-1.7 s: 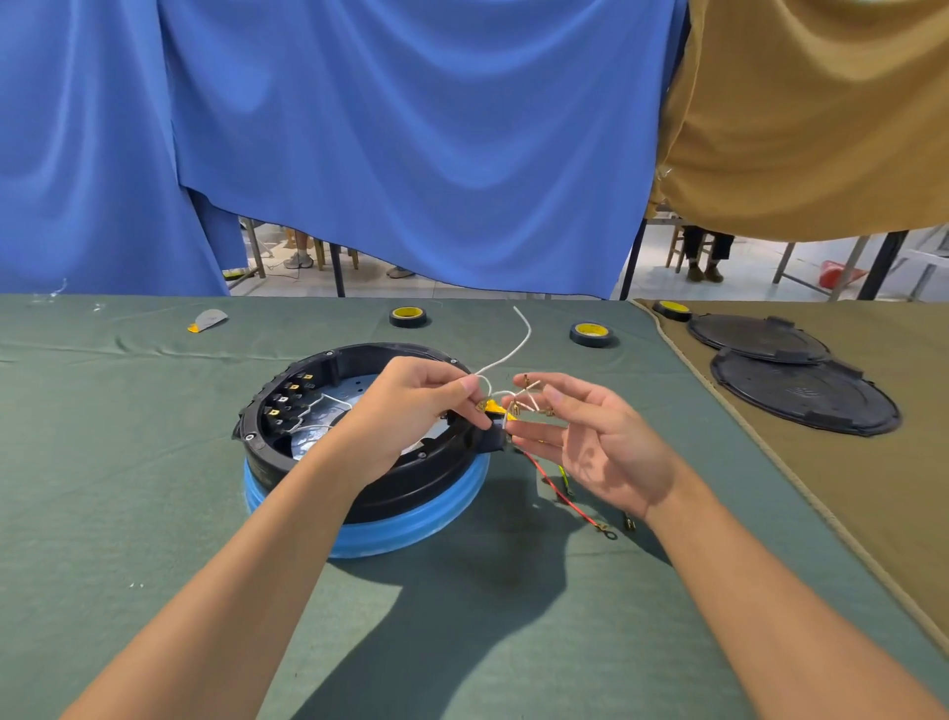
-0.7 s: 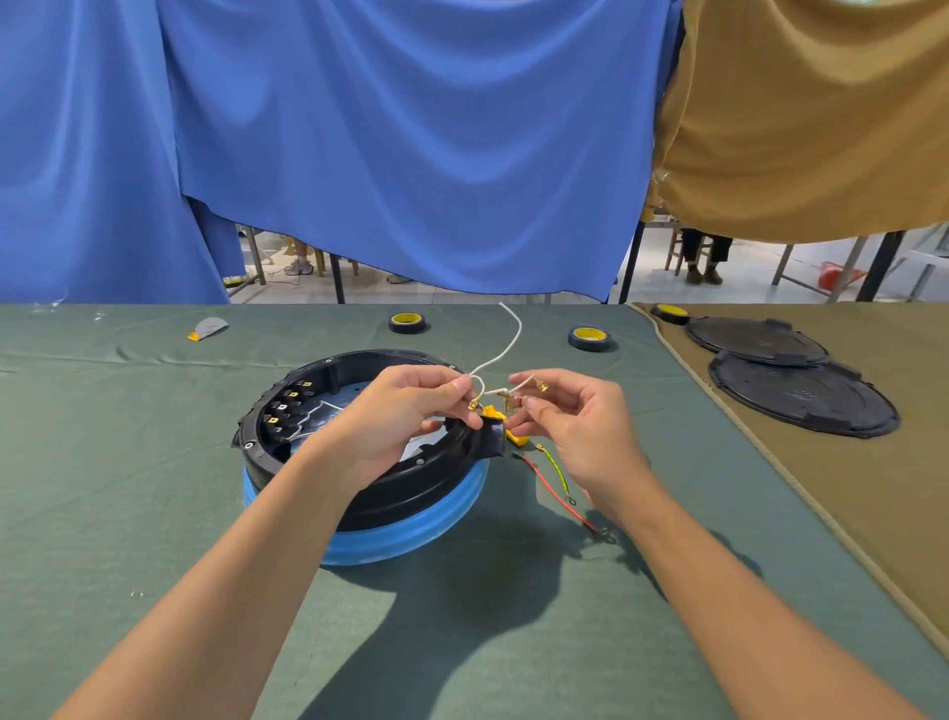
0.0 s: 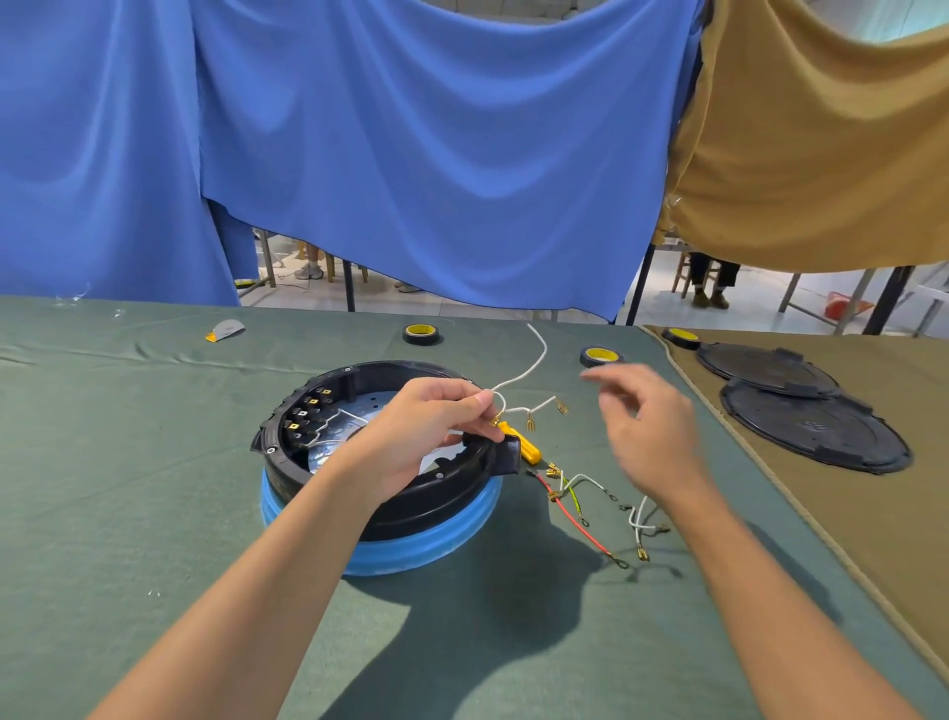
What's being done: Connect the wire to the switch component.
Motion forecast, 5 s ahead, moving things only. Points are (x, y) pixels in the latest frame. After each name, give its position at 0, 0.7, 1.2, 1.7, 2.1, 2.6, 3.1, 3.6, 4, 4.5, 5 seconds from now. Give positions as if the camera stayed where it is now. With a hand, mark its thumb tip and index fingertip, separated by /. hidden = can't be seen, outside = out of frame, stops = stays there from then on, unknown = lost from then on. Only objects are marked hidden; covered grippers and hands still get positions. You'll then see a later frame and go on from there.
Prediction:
round black and blue appliance base: (381, 466) (381, 466) (388, 472) (398, 478) (417, 491) stops
long branched white wire with brass terminals: (498, 390) (423, 399) (379, 416) (367, 421) (386, 437) (380, 447) (375, 439) (376, 444) (379, 441) (373, 440) (367, 446)
left hand: (487, 394)/(496, 421) (426, 370)/(431, 385) (304, 392)/(300, 378) (304, 410)/(301, 389) (325, 412)/(317, 396) (314, 409)/(315, 402) (310, 409)/(324, 400) stops
right hand: (613, 392)/(579, 374) (417, 366)/(413, 373) (372, 387)/(362, 389) (357, 385)/(355, 413) (361, 406)/(359, 414) (353, 414)/(351, 426) (346, 417)/(343, 421) (354, 415)/(344, 423) (359, 412)/(346, 418) (351, 401)/(349, 402) (333, 419)/(334, 427)

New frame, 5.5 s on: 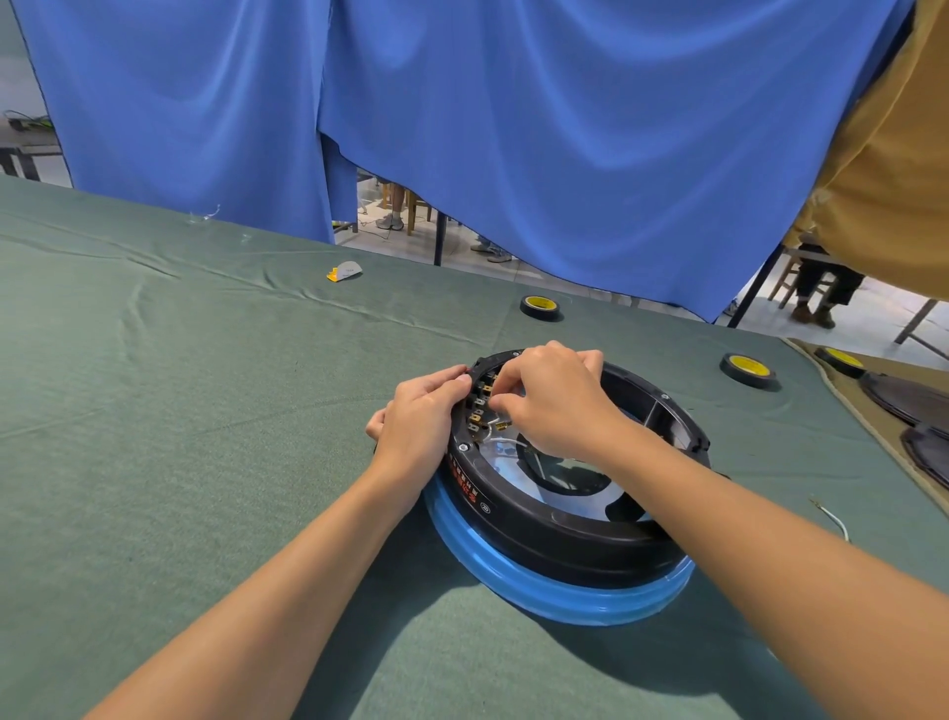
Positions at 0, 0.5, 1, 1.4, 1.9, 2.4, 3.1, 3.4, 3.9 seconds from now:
left hand: (470, 375)/(487, 369) (470, 371)/(482, 371) (462, 368)/(477, 360) (459, 370)/(466, 360) (473, 372)/(480, 367) (468, 373)/(478, 364) (469, 371)/(476, 363) (466, 368)/(474, 363) (454, 369)/(469, 385)
right hand: (484, 384)/(485, 393) (483, 384)/(497, 390) (502, 390)/(494, 399) (495, 390)/(488, 397) (495, 415)/(486, 409) (488, 400)/(484, 403) (486, 410)/(486, 411) stops

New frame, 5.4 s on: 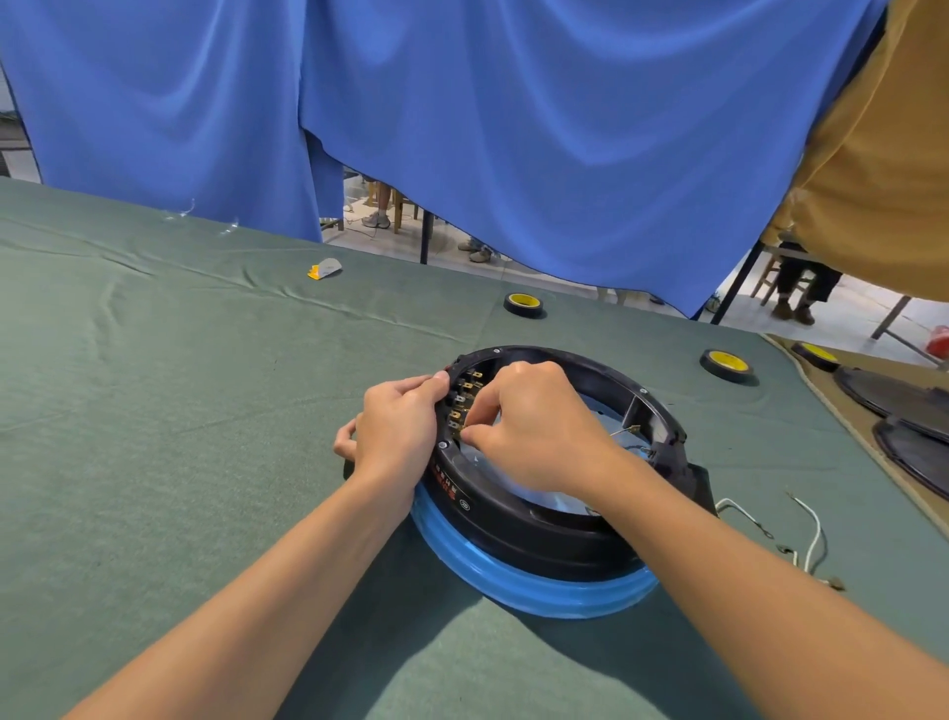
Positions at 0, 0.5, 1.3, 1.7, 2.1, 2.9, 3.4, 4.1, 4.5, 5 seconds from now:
long branched white wire with brass terminals: (469, 441) (465, 441) (459, 434) (457, 430) (469, 428) (469, 423) (464, 424) (499, 398) stops
single white wire with brass terminal: (817, 527) (817, 527) (817, 527) (817, 527) (817, 527) (817, 527) (817, 527) (809, 508) (804, 497) (812, 544)
left hand: (435, 365)/(455, 386) (434, 367)/(451, 382) (436, 389)/(440, 365) (434, 389)/(433, 369) (435, 381)/(426, 364) (430, 375)/(418, 364) (431, 379)/(420, 369) (464, 376)/(441, 358) (752, 450)/(720, 423) (771, 498)/(737, 464)
right hand: (465, 423)/(459, 432) (458, 422)/(459, 428) (453, 419)/(453, 422) (456, 419)/(450, 417) (466, 421)/(465, 416) (471, 401)/(463, 402) (463, 411)/(454, 416) (706, 488)/(698, 493) (745, 479)/(729, 480) (799, 508)/(790, 492)

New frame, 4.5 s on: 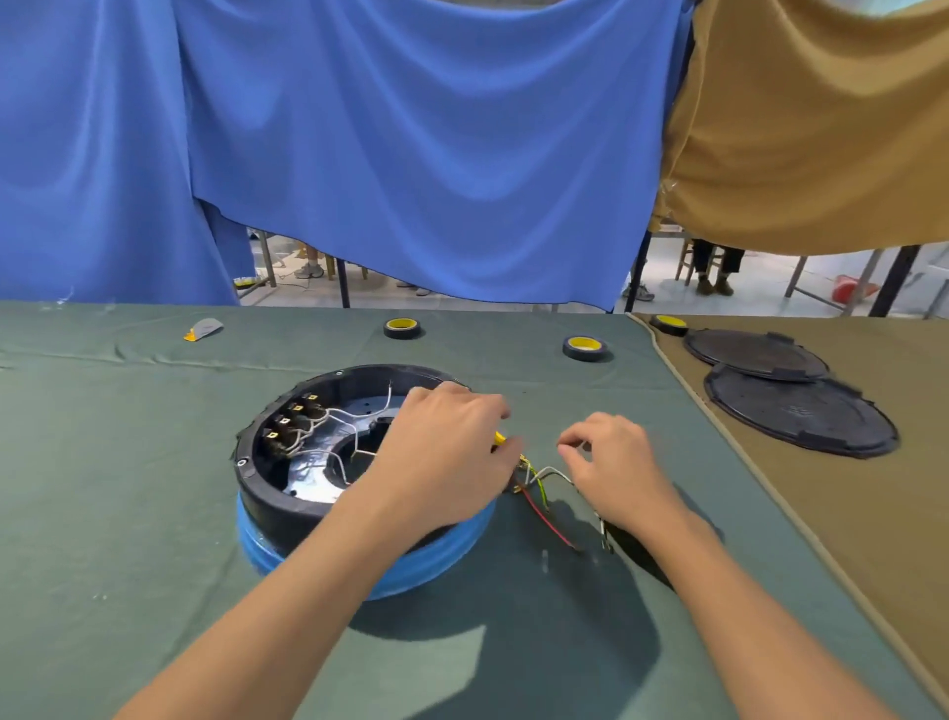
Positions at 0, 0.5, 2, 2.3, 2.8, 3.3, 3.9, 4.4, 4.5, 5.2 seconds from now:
round black and blue appliance base: (365, 480) (365, 480) (365, 480) (365, 480) (365, 480) (365, 480) (362, 488) (372, 489) (374, 489) (382, 490)
single white wire with brass terminal: (584, 450) (610, 489) (545, 402) (506, 391) (474, 362) (326, 385) (355, 428) (356, 430) (356, 430) (334, 427)
left hand: (520, 419)/(508, 402) (558, 457)/(545, 434) (536, 391)/(536, 416) (514, 388)/(525, 413) (366, 332)/(371, 332) (292, 385)/(301, 373) (285, 396)/(294, 375) (286, 397)/(301, 384) stops
right hand: (564, 446)/(556, 450) (618, 462)/(614, 449) (601, 386)/(611, 375) (507, 381)/(504, 392) (479, 359)/(469, 367) (338, 376)/(334, 385) (335, 400)/(331, 408) (336, 402)/(330, 409) (334, 401)/(330, 408) (329, 395)/(322, 405)

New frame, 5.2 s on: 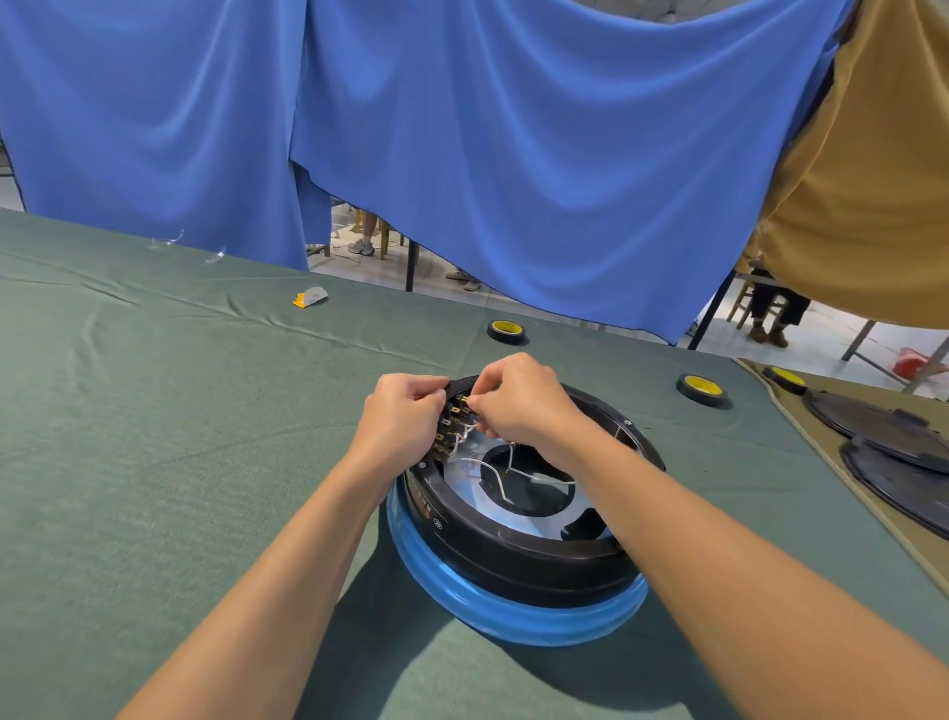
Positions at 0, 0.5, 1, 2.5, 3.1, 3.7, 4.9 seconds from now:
short bent white wire with terminals: (694, 524) (694, 524) (701, 519) (657, 422) (463, 403) (471, 430) (470, 431)
left hand: (431, 389)/(441, 375) (542, 404)/(544, 391) (705, 476)/(672, 457) (654, 411)/(643, 408) (447, 392)/(452, 393) (430, 404)/(440, 392) (428, 400)/(438, 390)
right hand: (477, 398)/(468, 407) (689, 462)/(682, 471) (716, 535)/(705, 514) (676, 394)/(683, 393) (472, 383)/(458, 379) (477, 411)/(463, 411) (478, 413)/(465, 412)

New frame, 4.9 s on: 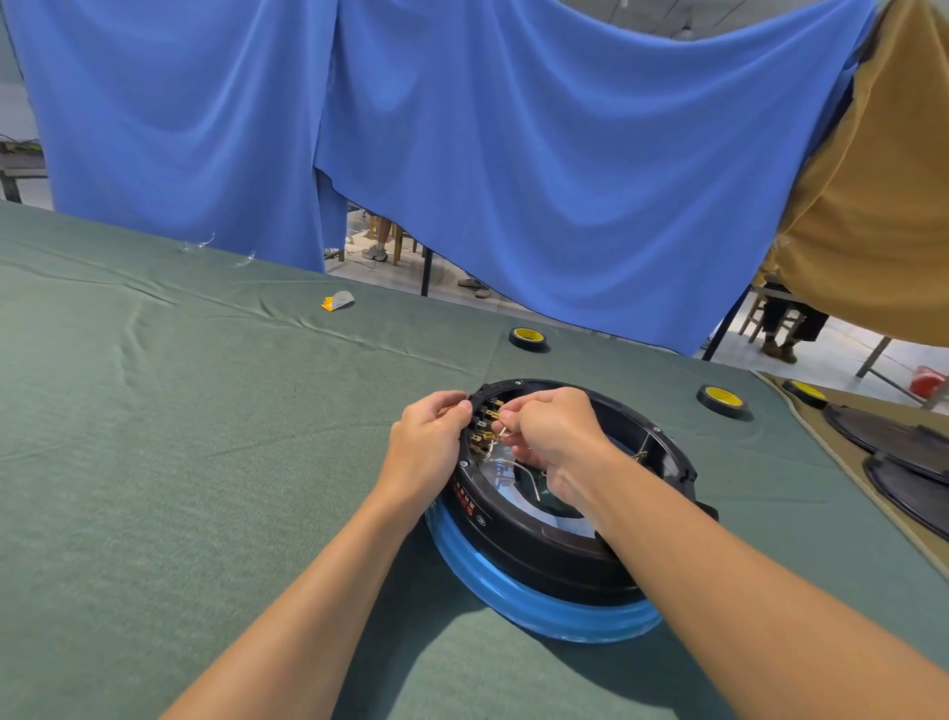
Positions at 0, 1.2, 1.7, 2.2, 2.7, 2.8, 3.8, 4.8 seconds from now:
right hand: (510, 417)/(498, 415) (509, 415)/(497, 413) (500, 406)/(490, 408) (499, 417)/(492, 396) (482, 423)/(485, 422) (485, 425)/(486, 424) (482, 421)/(489, 426) (475, 420)/(484, 420)

